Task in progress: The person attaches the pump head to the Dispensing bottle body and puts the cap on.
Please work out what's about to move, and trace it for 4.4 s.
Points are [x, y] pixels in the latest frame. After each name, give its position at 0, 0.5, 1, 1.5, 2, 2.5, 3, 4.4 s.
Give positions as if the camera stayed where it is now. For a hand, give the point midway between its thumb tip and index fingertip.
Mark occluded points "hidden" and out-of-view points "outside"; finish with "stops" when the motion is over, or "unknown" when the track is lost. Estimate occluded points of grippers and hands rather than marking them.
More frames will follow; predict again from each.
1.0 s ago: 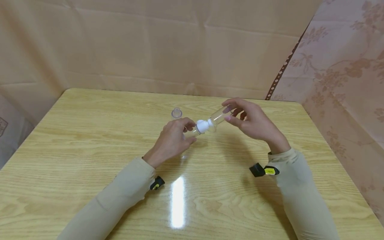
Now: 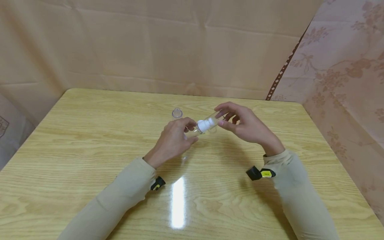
clear bottle with white pump fitted: [196, 131] [195, 131] [196, 131] [196, 130] [197, 130] [197, 129] [197, 130] [167, 103]
clear plastic cap: [212, 121] [209, 123] [208, 124] [207, 123] [208, 124] [207, 123] [207, 123] [167, 89]
left hand: [198, 133] [198, 133] [200, 132] [199, 132] [201, 133] [201, 132] [201, 131] [170, 103]
right hand: [217, 117] [214, 120] [211, 122] [210, 122] [210, 122] [210, 121] [210, 120] [212, 123]

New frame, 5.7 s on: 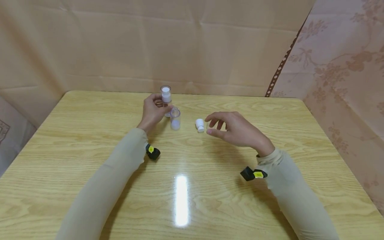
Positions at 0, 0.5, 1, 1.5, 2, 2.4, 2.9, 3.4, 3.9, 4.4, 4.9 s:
clear dispensing bottle body: [175, 119] [175, 119] [175, 119] [175, 119] [175, 119] [172, 117] [170, 117] [167, 115] stops
left hand: [169, 102] [170, 102] [169, 102] [162, 108] [174, 116] [177, 114] [176, 114] [175, 109] stops
right hand: [206, 127] [206, 128] [206, 128] [207, 128] [205, 128] [203, 129] [202, 129] [201, 125] [197, 123] stops

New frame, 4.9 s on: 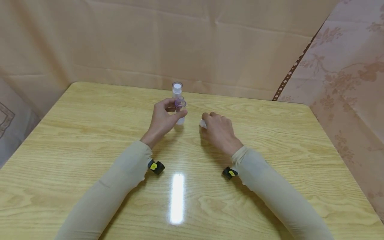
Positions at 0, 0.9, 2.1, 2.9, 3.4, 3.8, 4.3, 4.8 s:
clear dispensing bottle body: [181, 112] [181, 112] [186, 117] [193, 123] [195, 124] [195, 125] [197, 127] [198, 129]
white pump head: [203, 124] [206, 124] [218, 118] [219, 116] [217, 116] [215, 117] [214, 119] [212, 122]
left hand: [185, 107] [186, 109] [192, 118] [198, 123] [200, 125] [201, 126] [203, 128] [205, 129]
right hand: [204, 125] [206, 124] [217, 118] [218, 116] [216, 117] [215, 118] [214, 120] [212, 122]

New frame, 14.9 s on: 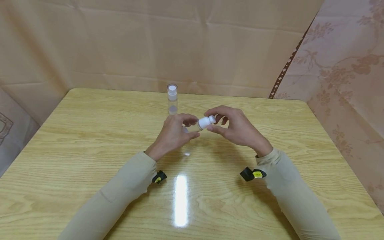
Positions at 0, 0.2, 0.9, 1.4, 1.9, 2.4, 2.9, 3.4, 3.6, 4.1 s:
right hand: [207, 123] [207, 123] [206, 123] [207, 123] [207, 123] [207, 123] [206, 123] [206, 123] [207, 122] [215, 119]

